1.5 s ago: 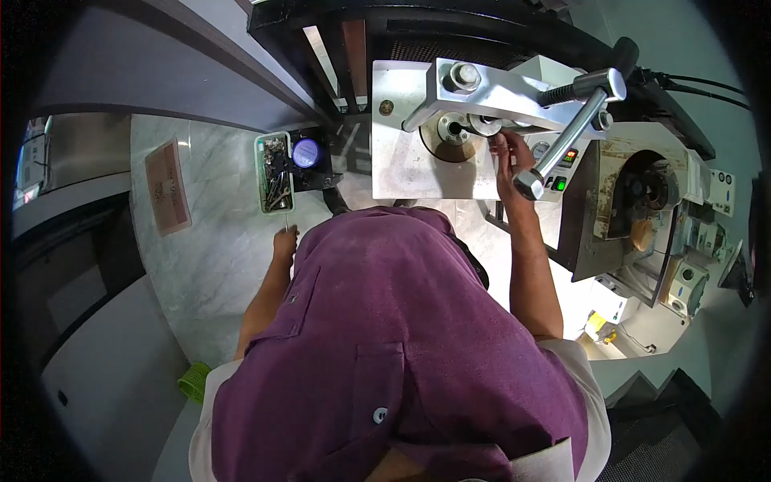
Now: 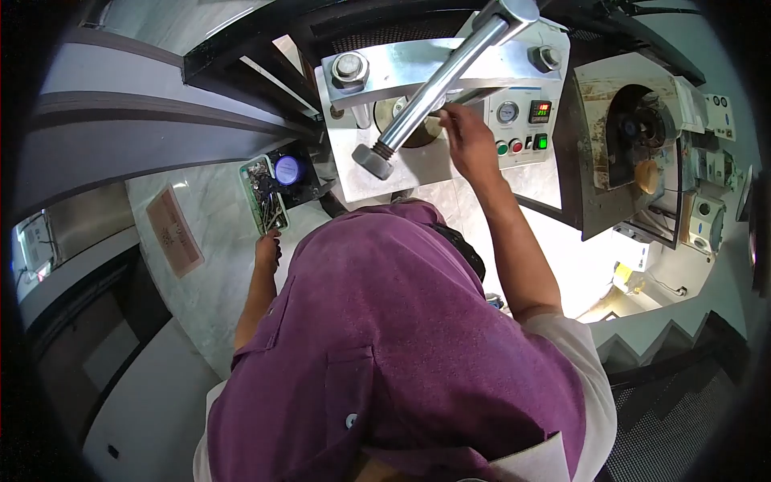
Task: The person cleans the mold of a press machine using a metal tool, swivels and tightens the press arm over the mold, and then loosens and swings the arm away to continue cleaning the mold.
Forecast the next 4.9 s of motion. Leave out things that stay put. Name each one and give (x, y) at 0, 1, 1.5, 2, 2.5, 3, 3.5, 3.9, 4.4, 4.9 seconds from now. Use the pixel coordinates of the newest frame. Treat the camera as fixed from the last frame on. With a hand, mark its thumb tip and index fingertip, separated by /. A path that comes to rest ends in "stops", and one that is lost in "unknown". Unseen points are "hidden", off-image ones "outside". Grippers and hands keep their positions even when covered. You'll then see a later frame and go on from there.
dark flat metal scraper: (438, 113) (484, 126) (454, 109) (463, 117) (465, 120) (462, 118) (471, 120) (464, 115) (455, 108) hidden
thin metal pick: (265, 227) hidden hidden hidden (288, 206) (286, 232) (299, 218) (296, 228) (294, 237) (286, 221)
left hand: (276, 229)/(278, 233) (269, 216)/(271, 220) (295, 214)/(296, 218) (294, 248)/(292, 250) (302, 213)/(301, 218) (296, 240)/(293, 244) (310, 224)/(309, 231) (307, 232)/(308, 239) (307, 244)/(303, 247) (299, 223)/(299, 228)
right hand: (448, 110)/(449, 110) (519, 140)/(497, 127) (469, 114)/(464, 106) (491, 121)/(478, 120) (484, 122)/(471, 119) (487, 120)/(472, 118) (490, 116)/(468, 115) (457, 104)/(454, 105) (472, 108)/(465, 105) (424, 119)/(422, 108)

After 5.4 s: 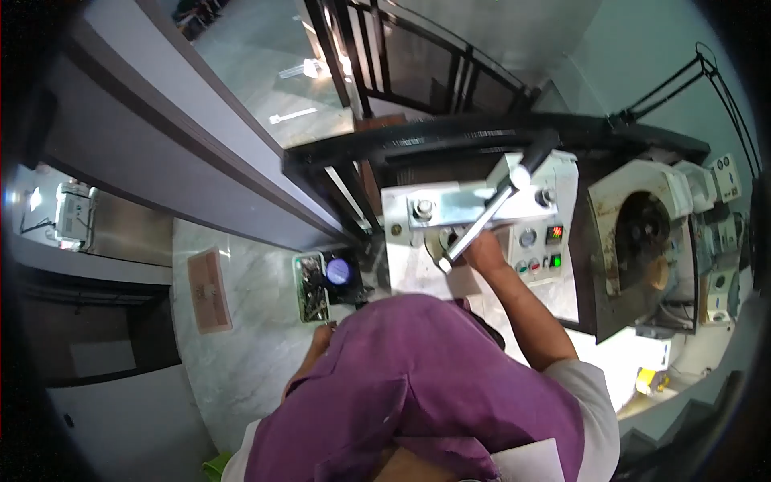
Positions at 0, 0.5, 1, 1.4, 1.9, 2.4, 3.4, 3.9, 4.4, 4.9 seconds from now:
dark flat metal scraper: hidden hidden hidden hidden (480, 237) (498, 239) (485, 241) (478, 242) hidden hidden
thin metal pick: (328, 318) (323, 319) (318, 320) (320, 325) (318, 329) (315, 322) (318, 327) (323, 314) (317, 324) (317, 333)
left hand: (337, 328)/(334, 322) (336, 332)/(334, 330) (327, 319)/(331, 325) (330, 326)/(332, 331) (329, 330)/(331, 334) (324, 323)/(327, 328) (329, 329)/(331, 332) (333, 317)/(334, 319) (329, 325)/(330, 329) (327, 333)/(330, 338)
right hand: (462, 237)/(455, 227) (463, 238)/(467, 230) (454, 237)/(452, 225) (460, 236)/(457, 225) (492, 225)/(488, 231) (517, 232)/(501, 234) (481, 235)/(473, 236) (500, 238)/(488, 238) (464, 229)/(467, 224) (460, 238)/(461, 230)

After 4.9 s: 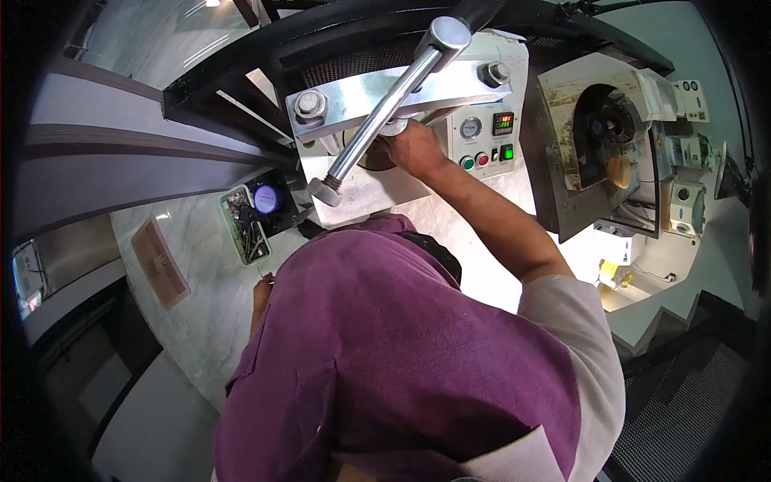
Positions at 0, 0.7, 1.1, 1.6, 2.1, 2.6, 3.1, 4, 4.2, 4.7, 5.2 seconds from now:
dark flat metal scraper: hidden (429, 152) (408, 118) hidden hidden hidden hidden hidden hidden hidden (419, 141)
right hand: (386, 137)/(386, 127) (465, 135)/(441, 143) (419, 115)/(415, 119) (390, 128)/(394, 121) (380, 137)/(379, 123) (380, 136)/(376, 122) (378, 133)/(375, 118) (384, 137)/(386, 126) (390, 133)/(393, 124) (387, 138)/(381, 123) (449, 130)/(430, 139)

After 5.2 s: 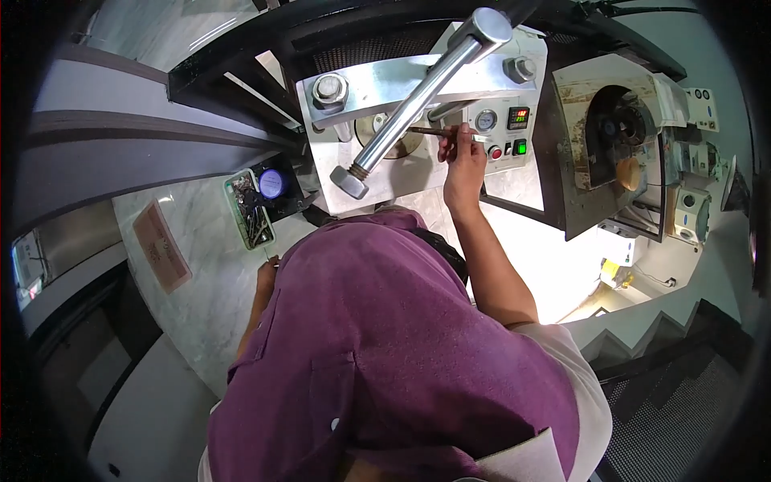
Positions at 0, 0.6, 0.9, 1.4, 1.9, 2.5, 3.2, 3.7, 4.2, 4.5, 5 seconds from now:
dark flat metal scraper: (435, 131) (440, 132) (443, 132) (448, 132) (443, 133) (487, 157) (450, 175) (391, 124) (390, 123) (421, 143) (415, 128)
thin metal pick: (266, 254) (258, 249) (265, 261) (265, 258) (256, 239) (278, 249) (261, 310) (302, 348) (290, 317) (304, 310) (294, 285)
left hand: (276, 254)/(278, 256) (268, 248)/(271, 251) (278, 265)/(279, 262) (277, 261)/(278, 261) (268, 241)/(267, 243) (290, 249)/(283, 252) (269, 311)/(268, 311) (309, 344)/(308, 343) (297, 316)/(299, 315) (310, 308)/(310, 306) (301, 287)/(303, 287)
right hand: (466, 122)/(446, 130) (403, 122)/(402, 113) (393, 127)/(397, 113) (478, 120)/(459, 130) (466, 134)/(440, 130) (510, 170)/(495, 159) (461, 184)/(454, 167) (394, 127)/(396, 117) (385, 123)/(392, 118) (460, 125)/(448, 137) (417, 115)/(417, 116)

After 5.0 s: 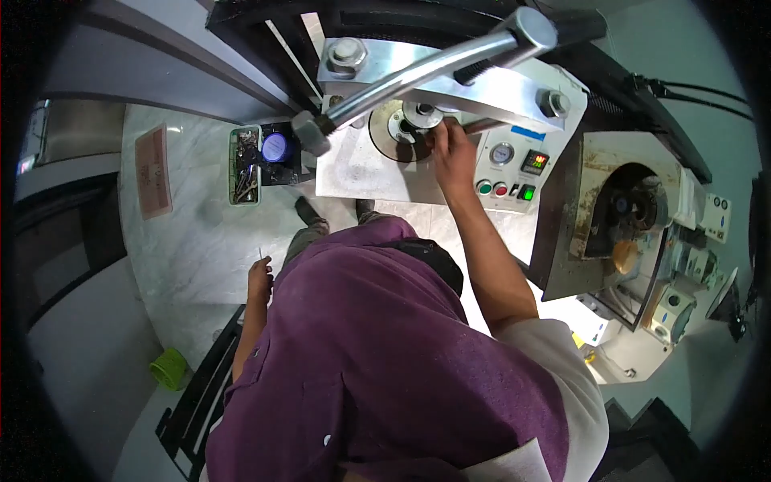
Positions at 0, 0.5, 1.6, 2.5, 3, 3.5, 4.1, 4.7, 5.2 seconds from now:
thin metal pick: (260, 253) (256, 262) (257, 251) (258, 257) (264, 252) (265, 259) (255, 252) (237, 239) (223, 214)
left hand: (267, 257)/(269, 258) (266, 264)/(266, 264) (265, 256)/(266, 255) (266, 258)/(269, 258) (272, 255)/(273, 255) (273, 262)/(274, 262) (265, 255)/(266, 255) (244, 241)/(245, 237) (229, 217)/(230, 220)
right hand: (435, 123)/(435, 125) (404, 121)/(409, 110) (432, 124)/(430, 123) (414, 125)/(416, 112) (418, 122)/(421, 117) (417, 120)/(420, 115) (416, 128)/(425, 121) (420, 126)/(425, 122) (417, 127)/(428, 117)

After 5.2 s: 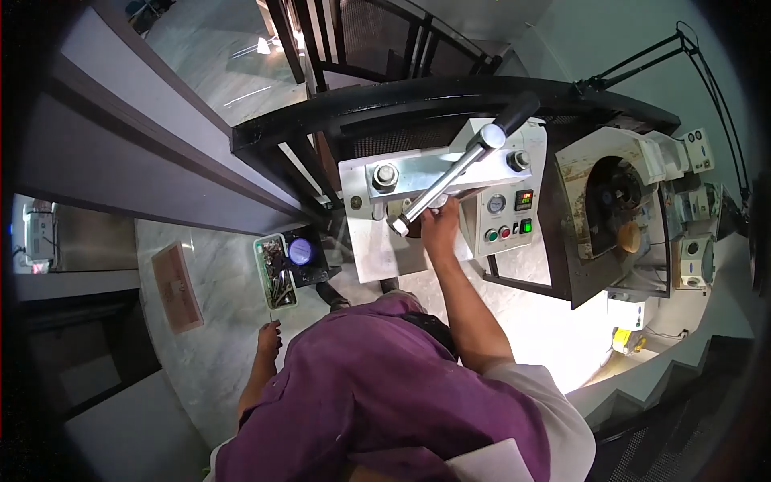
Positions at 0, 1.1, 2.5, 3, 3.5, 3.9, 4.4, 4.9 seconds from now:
thin metal pick: (270, 317) (274, 325) (274, 316) (277, 291) (275, 314) stops
left hand: (277, 319)/(278, 321) (282, 328)/(283, 328) (284, 320)/(284, 321) (284, 295)/(284, 297) (283, 319)/(283, 319) (285, 322)/(286, 323) (282, 312)/(283, 315) (282, 316)/(284, 319)
right hand: (426, 206)/(432, 196) (419, 204)/(423, 202) (443, 209)/(437, 210) (440, 205)/(439, 205) (432, 202)/(433, 197) (427, 209)/(430, 200) (431, 207)/(431, 202) (426, 212)/(429, 206)

